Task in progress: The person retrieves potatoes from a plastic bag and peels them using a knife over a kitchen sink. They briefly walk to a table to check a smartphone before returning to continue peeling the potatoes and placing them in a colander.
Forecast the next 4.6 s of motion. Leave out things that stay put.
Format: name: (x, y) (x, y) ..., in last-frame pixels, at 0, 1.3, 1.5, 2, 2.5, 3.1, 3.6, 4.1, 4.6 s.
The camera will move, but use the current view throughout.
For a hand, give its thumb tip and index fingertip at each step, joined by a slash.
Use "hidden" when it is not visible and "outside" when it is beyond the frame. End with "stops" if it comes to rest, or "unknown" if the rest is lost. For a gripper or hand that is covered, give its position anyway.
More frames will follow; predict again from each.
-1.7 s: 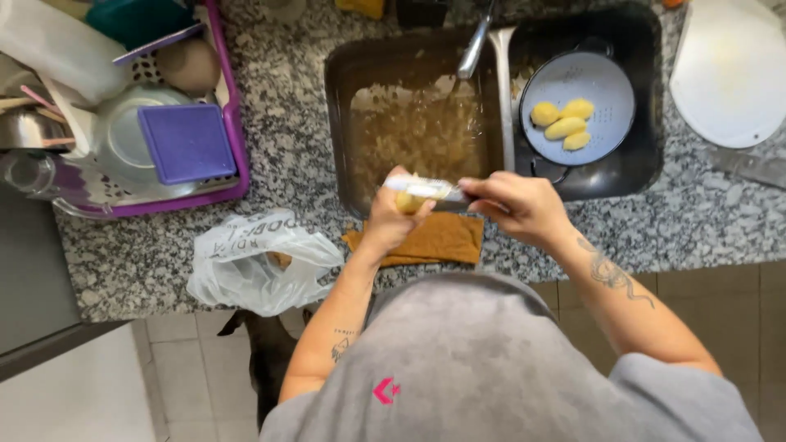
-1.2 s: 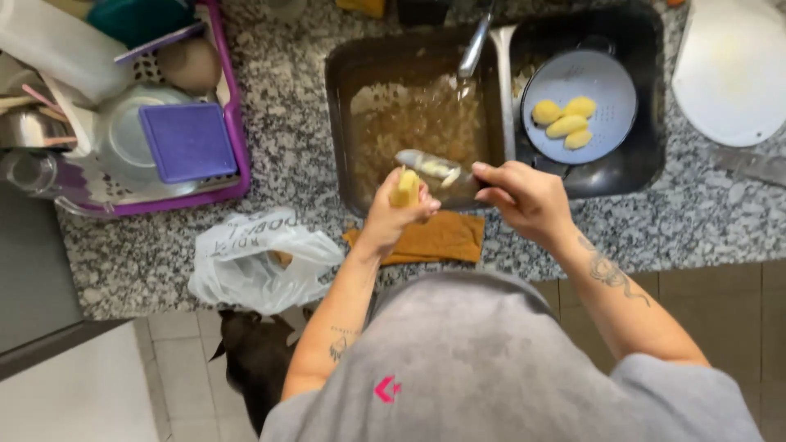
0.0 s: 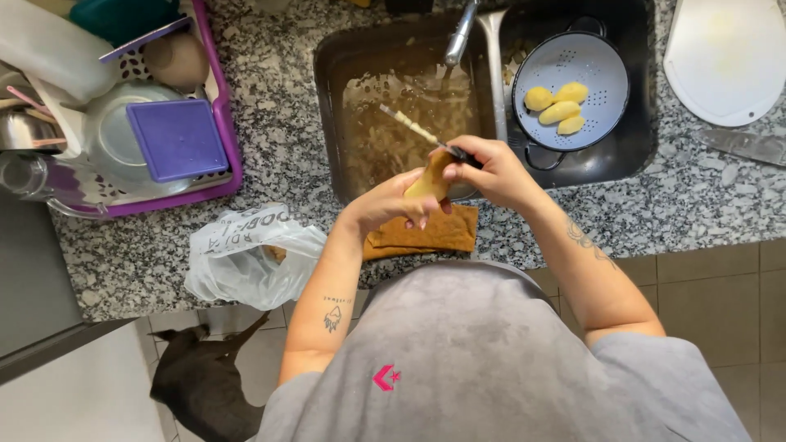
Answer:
partly peeled potato: (431, 178) (418, 182) (426, 187) (413, 169) (405, 163) (411, 163) (408, 160) (410, 167) (408, 167)
black-handled peeling knife: (431, 138) (473, 94) (423, 160) (437, 160) (435, 163) (425, 181) (424, 187) (464, 116) (424, 178)
left hand: (435, 191)/(452, 175) (438, 209)/(434, 182) (447, 214)/(433, 177) (428, 195)/(411, 173) (417, 189)/(399, 175) (411, 191)/(400, 185) (420, 193)/(406, 180) (424, 203)/(410, 187) (424, 210)/(413, 194)
right hand: (438, 176)/(436, 159) (499, 124)/(495, 99) (441, 181)/(437, 151) (458, 181)/(452, 157) (466, 167)/(462, 145) (449, 193)/(446, 168) (454, 196)/(448, 175) (481, 150)/(470, 131) (454, 181)/(446, 160)

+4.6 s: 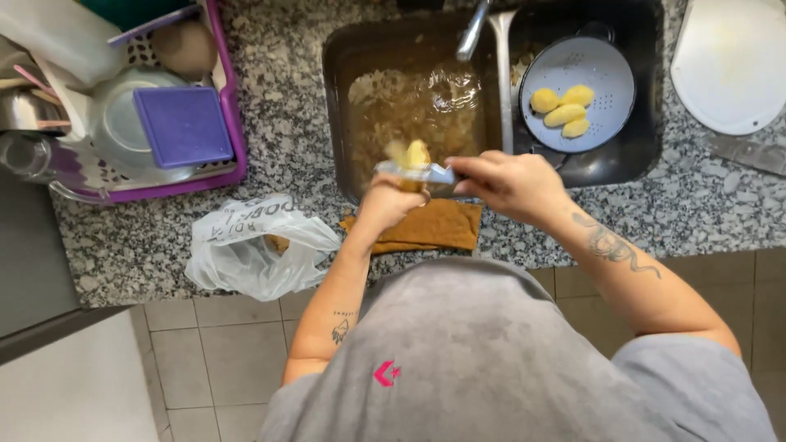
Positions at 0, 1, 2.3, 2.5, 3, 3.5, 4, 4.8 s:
partly peeled potato: (415, 163) (417, 176) (420, 185) (411, 170) (406, 152) (409, 156) (407, 158) (394, 161)
black-handled peeling knife: (432, 174) (466, 127) (408, 135) (429, 173) (426, 183) (430, 183) (429, 160) (419, 182)
left hand: (430, 207)/(419, 191) (435, 218)/(431, 200) (454, 220)/(443, 190) (446, 206)/(428, 169) (428, 197)/(423, 154) (437, 195)/(430, 168) (437, 200)/(427, 169) (362, 139)/(413, 158)
right hand: (462, 179)/(455, 157) (482, 156)/(472, 135) (422, 168)/(421, 149) (452, 190)/(441, 162) (451, 195)/(445, 173) (465, 177)/(448, 158) (469, 168)/(460, 148) (442, 197)/(436, 172)

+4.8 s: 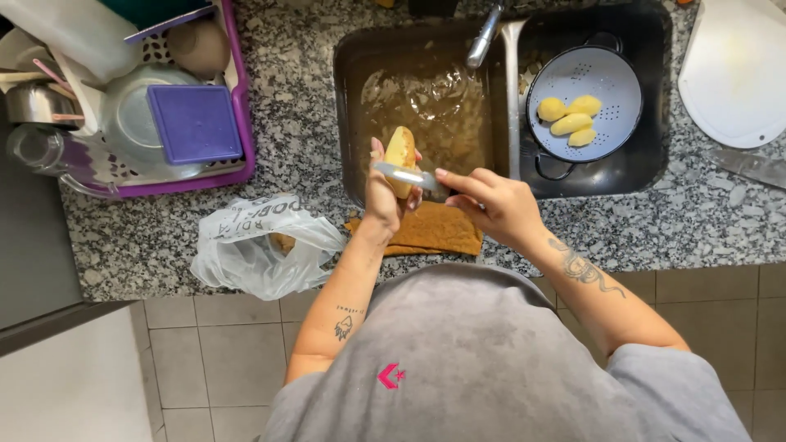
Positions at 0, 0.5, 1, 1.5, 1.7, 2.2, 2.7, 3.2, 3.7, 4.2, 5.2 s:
partly peeled potato: (400, 161) (409, 157) (413, 161) (415, 176) (417, 176) (408, 169) (415, 169) (413, 173) (414, 167) (410, 159) (410, 167)
black-handled peeling knife: (425, 182) (422, 178) (431, 170) (447, 151) (463, 128) (451, 148) (435, 170) (473, 114) (438, 154) (455, 134) (472, 120)
left hand: (370, 139)/(419, 158) (382, 145)/(421, 169) (386, 147)/(423, 179) (391, 147)/(428, 182) (392, 152)/(430, 184) (380, 143)/(426, 171) (384, 149)/(424, 180) (387, 151)/(426, 182) (386, 150)/(424, 185) (378, 148)/(430, 182) (390, 153)/(422, 175)
right hand: (447, 198)/(442, 172) (459, 186)/(447, 165) (476, 169)/(459, 155) (482, 160)/(470, 143) (484, 156)/(478, 138) (470, 174)/(467, 150) (469, 175)/(455, 153) (488, 145)/(484, 127) (472, 176)/(461, 155) (476, 163)/(473, 140) (487, 155)/(485, 129)

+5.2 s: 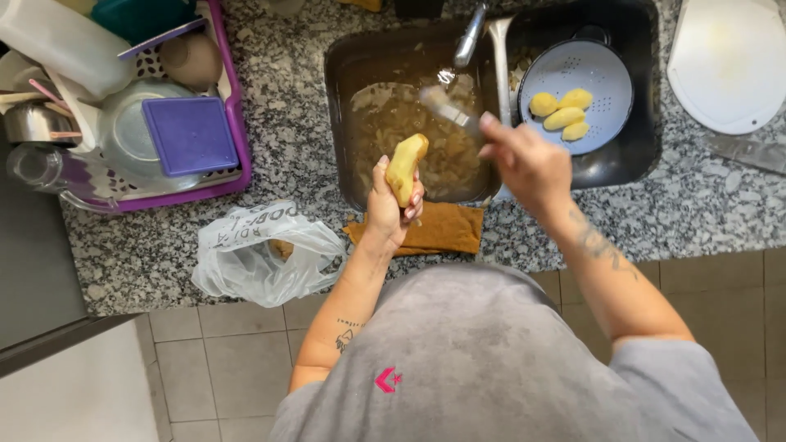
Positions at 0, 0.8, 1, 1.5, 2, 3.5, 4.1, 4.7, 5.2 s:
partly peeled potato: (404, 168) (405, 162) (415, 168) (429, 175) (420, 171) (420, 168) (410, 160) (414, 170) (411, 166)
black-handled peeling knife: (463, 119) (438, 142) (451, 104) (422, 130) (481, 112) (442, 174) (442, 123) (464, 106) (449, 129)
left hand: (384, 155)/(416, 175) (385, 155)/(416, 173) (398, 155)/(428, 177) (446, 197)/(441, 154) (441, 202)/(433, 178) (435, 198)/(435, 169) (427, 189)/(424, 169) (424, 200)/(422, 171) (426, 200)/(428, 171)
right hand: (480, 153)/(476, 128) (465, 163)/(454, 142) (472, 137)/(463, 110) (438, 159)/(436, 142) (497, 147)/(485, 127) (468, 186)/(454, 163) (469, 150)/(453, 127) (473, 138)/(461, 115) (466, 161)/(457, 141)

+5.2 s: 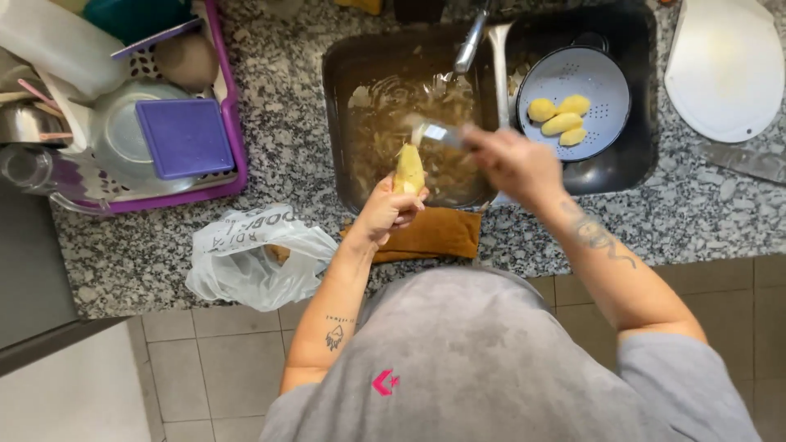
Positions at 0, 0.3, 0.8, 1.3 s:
partly peeled potato: (409, 172) (415, 176) (411, 185) (409, 191)
black-handled peeling knife: (447, 135) (468, 104) (462, 135) (456, 147)
left hand: (425, 206)/(426, 176) (427, 213)/(428, 182) (418, 222)/(426, 175) (418, 221)/(423, 179)
right hand: (464, 167)/(455, 147) (477, 143)/(470, 122) (480, 161)/(467, 139) (480, 168)/(471, 147)

